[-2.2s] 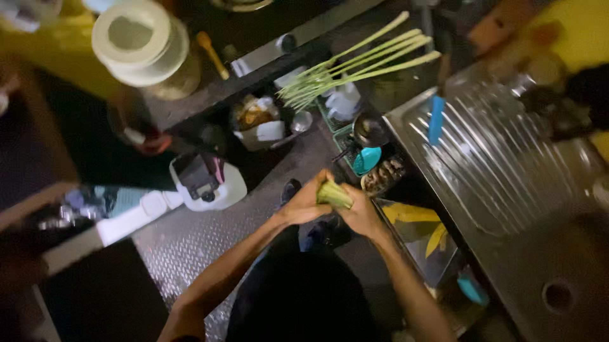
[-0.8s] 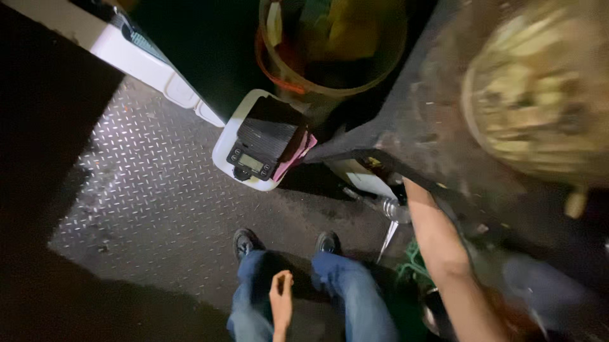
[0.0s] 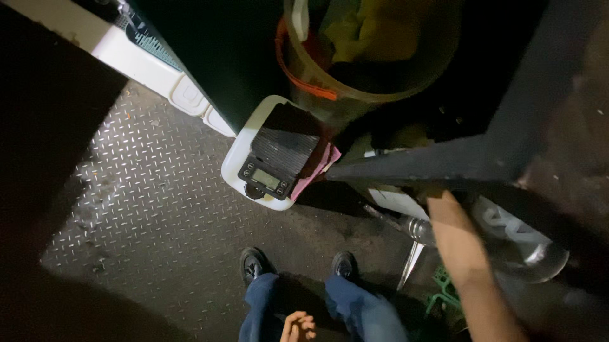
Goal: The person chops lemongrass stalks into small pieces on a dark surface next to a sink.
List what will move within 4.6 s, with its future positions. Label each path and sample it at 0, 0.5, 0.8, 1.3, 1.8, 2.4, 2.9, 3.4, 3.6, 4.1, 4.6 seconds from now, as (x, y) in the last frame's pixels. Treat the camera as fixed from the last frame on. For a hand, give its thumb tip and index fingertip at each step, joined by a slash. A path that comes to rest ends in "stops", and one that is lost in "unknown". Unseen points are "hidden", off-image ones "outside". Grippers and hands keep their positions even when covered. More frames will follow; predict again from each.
left hand: (295, 310)/(304, 301) (304, 317)/(308, 316) (342, 328)/(345, 330) outside outside outside outside unknown
right hand: (417, 145)/(416, 147) (399, 192)/(400, 190) (410, 222)/(409, 218) outside outside unknown

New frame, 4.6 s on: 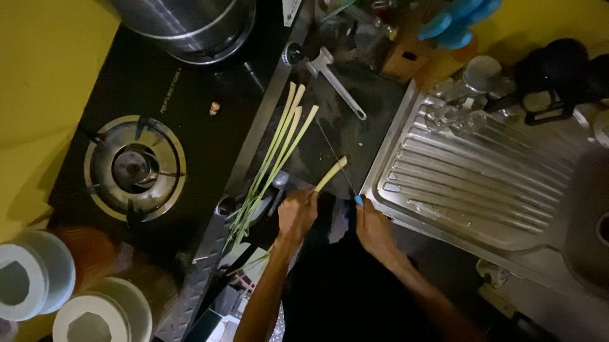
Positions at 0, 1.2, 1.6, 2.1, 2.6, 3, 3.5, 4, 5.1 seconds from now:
lemongrass stalk: (300, 209) (308, 193) (306, 199) (298, 214) (301, 206) (304, 214) (306, 210) (304, 204) (307, 222)
left hand: (315, 193)/(312, 192) (325, 180)/(328, 170) (325, 180)/(326, 170) (323, 189)/(322, 179) (323, 187)/(323, 178) (325, 193)/(323, 185) (329, 190)/(329, 183) (328, 185)/(327, 181) (320, 206)/(318, 199)
right hand: (360, 208)/(361, 201) (345, 216)/(347, 227) (343, 217)/(350, 224) (340, 209)/(346, 210) (340, 219)/(349, 211) (341, 219)/(343, 226) (345, 208)/(349, 209) (342, 215)/(344, 220) (345, 207)/(348, 208)

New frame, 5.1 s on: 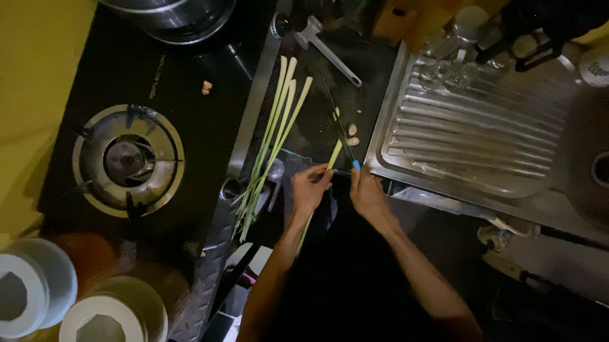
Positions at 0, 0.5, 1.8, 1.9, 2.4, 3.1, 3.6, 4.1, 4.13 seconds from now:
blue-handled knife: (343, 133) (344, 151) (345, 161) (344, 160) (384, 148) (423, 130) (358, 143) (340, 150) (340, 151)
lemongrass stalk: (320, 185) (322, 178) (325, 178) (328, 177) (335, 175) (350, 142) (326, 174) stops
pile of lemongrass slices: (349, 129) (349, 129) (349, 129) (349, 129) (349, 129) (361, 118) (350, 124) stops
left hand: (331, 170)/(329, 165) (331, 169)/(329, 163) (332, 168)/(329, 166) (334, 168)/(333, 167) (361, 176)/(344, 158) (372, 129)/(354, 109) (332, 165)/(329, 166) stops
right hand: (356, 172)/(359, 174) (358, 192)/(361, 197) (356, 196)/(359, 205) (357, 194)/(360, 192) (393, 177)/(391, 181) (441, 166)/(433, 159) (382, 178)/(380, 174) (359, 188)/(363, 191) (359, 189)/(363, 193)

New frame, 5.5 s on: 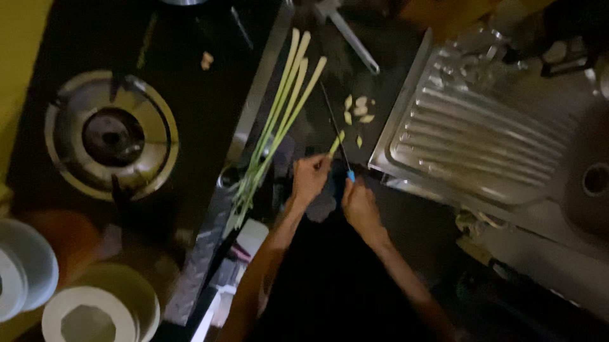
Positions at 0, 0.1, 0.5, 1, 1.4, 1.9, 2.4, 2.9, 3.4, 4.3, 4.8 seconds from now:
blue-handled knife: (340, 141) (347, 158) (342, 126) (342, 145) (349, 127) (345, 152) (340, 144) (345, 149) (340, 138) (343, 140) (336, 132)
lemongrass stalk: (325, 163) (324, 162) (321, 186) (322, 176) (317, 186) (320, 179) (321, 190) (316, 184) (324, 177) stops
right hand: (351, 183)/(354, 186) (352, 194)/(356, 198) (353, 169)/(351, 175) (353, 194)/(358, 201) (357, 165)/(356, 169) (357, 195)/(360, 192) (356, 182)/(358, 185) (355, 182)/(356, 185) (352, 175)/(356, 177) (356, 180)/(357, 182) (354, 168)/(356, 170)

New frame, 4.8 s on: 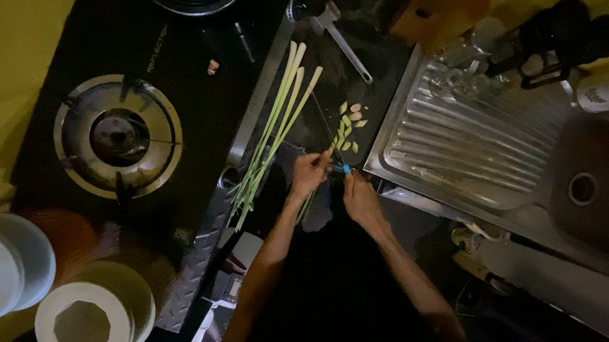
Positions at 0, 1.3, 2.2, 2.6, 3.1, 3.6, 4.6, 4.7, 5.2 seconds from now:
blue-handled knife: (332, 139) (432, 101) (344, 129) (364, 157) (368, 129) (340, 143) (343, 147) (345, 159) (337, 143)
lemongrass stalk: (316, 183) (387, 166) (330, 162) (300, 157) (328, 156) (334, 151) (328, 153) stops
pile of lemongrass slices: (349, 123) (349, 123) (349, 123) (349, 123) (362, 120) (353, 118) stops
left hand: (329, 153)/(332, 163) (289, 194)/(287, 194) (334, 186)/(338, 177) (301, 177)/(307, 187) (321, 175)/(323, 184) (333, 167)/(322, 162) (327, 159)/(326, 157) (325, 158)/(323, 154) (325, 156)/(327, 159)
right hand: (349, 174)/(351, 176) (383, 175)/(384, 176) (340, 179)/(339, 175) (402, 180)/(404, 177) (395, 164)/(394, 159) (360, 194)/(365, 182) (354, 197)/(357, 198) (354, 198)/(359, 197) (349, 187)/(355, 182)

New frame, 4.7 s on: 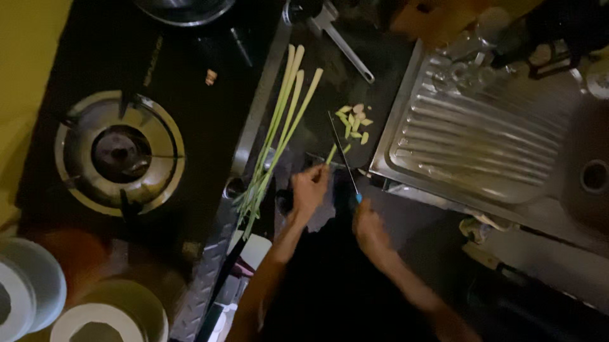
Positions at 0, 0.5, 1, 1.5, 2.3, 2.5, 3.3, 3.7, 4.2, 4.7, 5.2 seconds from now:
blue-handled knife: (347, 164) (339, 150) (344, 162) (336, 151) (353, 173) (377, 140) (476, 122) (488, 122) (408, 138) (423, 126) (351, 140)
lemongrass stalk: (328, 160) (328, 157) (319, 157) (330, 159) (326, 169) (296, 200) hidden hidden hidden hidden hidden
lemongrass stalk: (288, 138) (288, 138) (288, 138) (288, 138) (288, 138) (288, 138) (288, 138) (288, 138) (312, 112) (338, 147) (320, 178)
pile of lemongrass slices: (355, 122) (355, 122) (355, 122) (355, 122) (355, 122) (355, 122) (355, 122) (355, 103) (361, 94) stops
left hand: (328, 166)/(325, 162) (327, 164)/(330, 167) (319, 160)/(320, 166) (330, 160)/(329, 174) (320, 178)/(323, 175) (297, 205)/(295, 201) (369, 158)/(346, 128) (381, 101)/(358, 70) (329, 93)/(329, 78) (362, 120)/(359, 111) (338, 161)/(333, 157)
right hand: (360, 204)/(364, 202) (354, 193)/(360, 188) (361, 203)/(366, 199) (357, 188)/(360, 185) (365, 193)/(367, 195) (386, 192)/(383, 201) (463, 184)/(451, 193) (476, 182)/(461, 183) (429, 179)/(422, 172) (425, 175)/(418, 179) (373, 176)/(376, 173)

